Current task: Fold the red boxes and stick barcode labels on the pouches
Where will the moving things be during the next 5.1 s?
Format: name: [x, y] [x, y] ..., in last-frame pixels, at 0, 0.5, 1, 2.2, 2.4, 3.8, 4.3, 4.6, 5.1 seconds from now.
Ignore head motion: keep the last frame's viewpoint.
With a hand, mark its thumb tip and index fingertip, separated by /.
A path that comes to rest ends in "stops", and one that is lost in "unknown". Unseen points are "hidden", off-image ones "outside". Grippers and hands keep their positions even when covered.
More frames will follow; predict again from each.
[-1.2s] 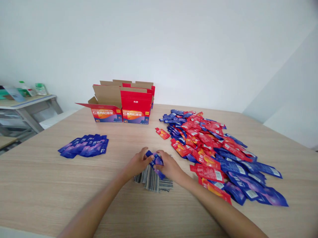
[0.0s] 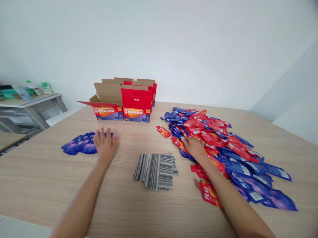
blue pouch: hidden hidden [153, 163] [156, 162] [154, 153] [152, 164] [155, 161] [151, 168] [152, 169]
left hand: [116, 136]/[112, 130] [156, 177]/[158, 156] [149, 179]/[150, 151] [147, 184]/[151, 153] [147, 183]/[150, 153] [148, 174]/[147, 146] stops
right hand: [183, 140]/[186, 140] [187, 136]/[185, 137] [150, 175]/[152, 164] [156, 171]/[154, 166] [154, 160]/[153, 159] [153, 159]/[155, 167] [154, 162]/[154, 149] [151, 166]/[151, 160] [154, 164]/[153, 160]

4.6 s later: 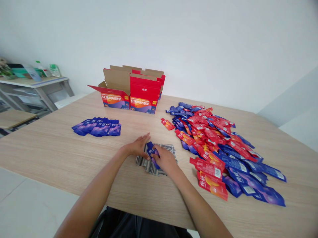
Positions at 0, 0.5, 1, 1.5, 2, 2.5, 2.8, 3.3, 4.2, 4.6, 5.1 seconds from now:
blue pouch: [154, 154] [155, 154] [160, 148] [151, 152] [153, 146] [150, 137] [126, 123] [120, 125] [115, 129] stops
blue pouch: hidden hidden hidden hidden hidden hidden hidden hidden [158, 148] [157, 149] [160, 159]
left hand: [151, 160]/[150, 133] [151, 161]/[151, 134] [151, 161]/[150, 133] [150, 161]/[150, 133] [151, 160]/[150, 133] [151, 132]/[149, 134] [126, 124]/[125, 125] [126, 130]/[125, 124] [151, 156]/[154, 143] stops
right hand: [154, 153]/[153, 147] [157, 151]/[155, 148] [157, 152]/[162, 148] [153, 149]/[153, 156] [156, 146]/[155, 148] [165, 139]/[159, 136] [184, 144]/[193, 140] [192, 147]/[194, 142] [157, 153]/[156, 145] [157, 158]/[155, 149] [158, 162]/[158, 155]

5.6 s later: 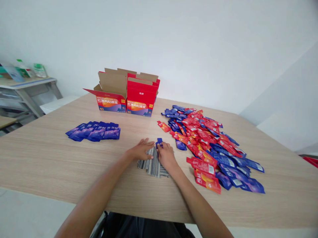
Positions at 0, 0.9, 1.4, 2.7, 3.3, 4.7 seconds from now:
blue pouch: [160, 146] [153, 153] [159, 154] [157, 161] [161, 165] [121, 127]
left hand: [152, 159]/[156, 145] [151, 161]/[152, 141] [151, 161]/[152, 139] [151, 161]/[152, 141] [149, 157]/[152, 140] [128, 128]/[125, 123]
right hand: [159, 150]/[157, 146] [158, 159]/[152, 152] [157, 155]/[156, 150] [152, 169]/[152, 149] [155, 165]/[149, 153] [183, 145]/[181, 143]

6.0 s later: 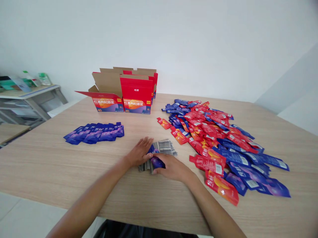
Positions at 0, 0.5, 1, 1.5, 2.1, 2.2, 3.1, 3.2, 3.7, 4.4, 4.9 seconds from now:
blue pouch: [157, 162] [162, 147] [154, 156] [154, 152] [153, 151] [151, 151] [115, 127] [117, 129] stops
red pouch: [179, 136] [179, 136] [179, 136] [179, 136] [179, 136] [179, 136] [179, 136] [178, 136] [158, 150] [156, 153] [163, 153]
left hand: [153, 156]/[154, 140] [160, 157]/[158, 139] [153, 153]/[154, 135] [152, 152]/[150, 134] [148, 143]/[150, 133] [148, 145]/[151, 133] [117, 126]/[118, 125] [119, 128]/[120, 128] [154, 164]/[155, 140] [157, 163]/[160, 146] [161, 167]/[158, 150]
right hand: [153, 170]/[151, 155] [167, 149]/[163, 144] [154, 167]/[149, 154] [157, 165]/[152, 154] [156, 158]/[152, 148] [155, 163]/[150, 152] [177, 142]/[177, 136] [177, 142]/[177, 139] [156, 159]/[156, 150] [164, 161]/[154, 152] [168, 149]/[162, 144]

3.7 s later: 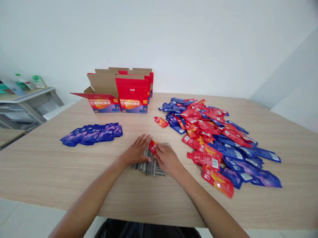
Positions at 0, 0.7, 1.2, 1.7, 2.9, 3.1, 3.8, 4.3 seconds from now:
red pouch: [155, 149] [154, 152] [159, 151] [164, 151] [157, 155] [164, 149] [156, 152] [156, 156]
left hand: [152, 163]/[153, 139] [155, 162]/[157, 145] [159, 166]/[156, 149] [165, 161]/[168, 151] [158, 162]/[157, 143] [161, 164]/[157, 140] [149, 143]/[152, 139] [137, 136]/[149, 134]
right hand: [154, 158]/[153, 149] [162, 159]/[152, 151] [166, 148]/[159, 143] [165, 160]/[161, 140] [158, 154]/[157, 149] [168, 147]/[168, 144] [161, 158]/[152, 157] [158, 156]/[150, 154]

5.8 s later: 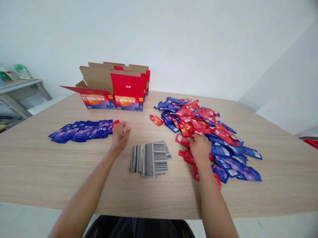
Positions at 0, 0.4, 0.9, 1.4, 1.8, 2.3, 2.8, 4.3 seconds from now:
red pouch: hidden [149, 163] [157, 149] [158, 159] [161, 145] [148, 159] [160, 140] hidden
left hand: [129, 129]/[128, 125] [140, 147]/[143, 142] [144, 155]/[147, 148] [144, 155]/[147, 148] [143, 155]/[147, 150] [139, 152]/[141, 147] [143, 156]/[142, 148] [138, 153]/[140, 150]
right hand: [189, 137]/[189, 136] [145, 171]/[142, 163] [154, 151]/[155, 141] [158, 159]/[150, 156] [160, 144]/[161, 132] [146, 161]/[141, 156] [160, 140]/[161, 132] unknown

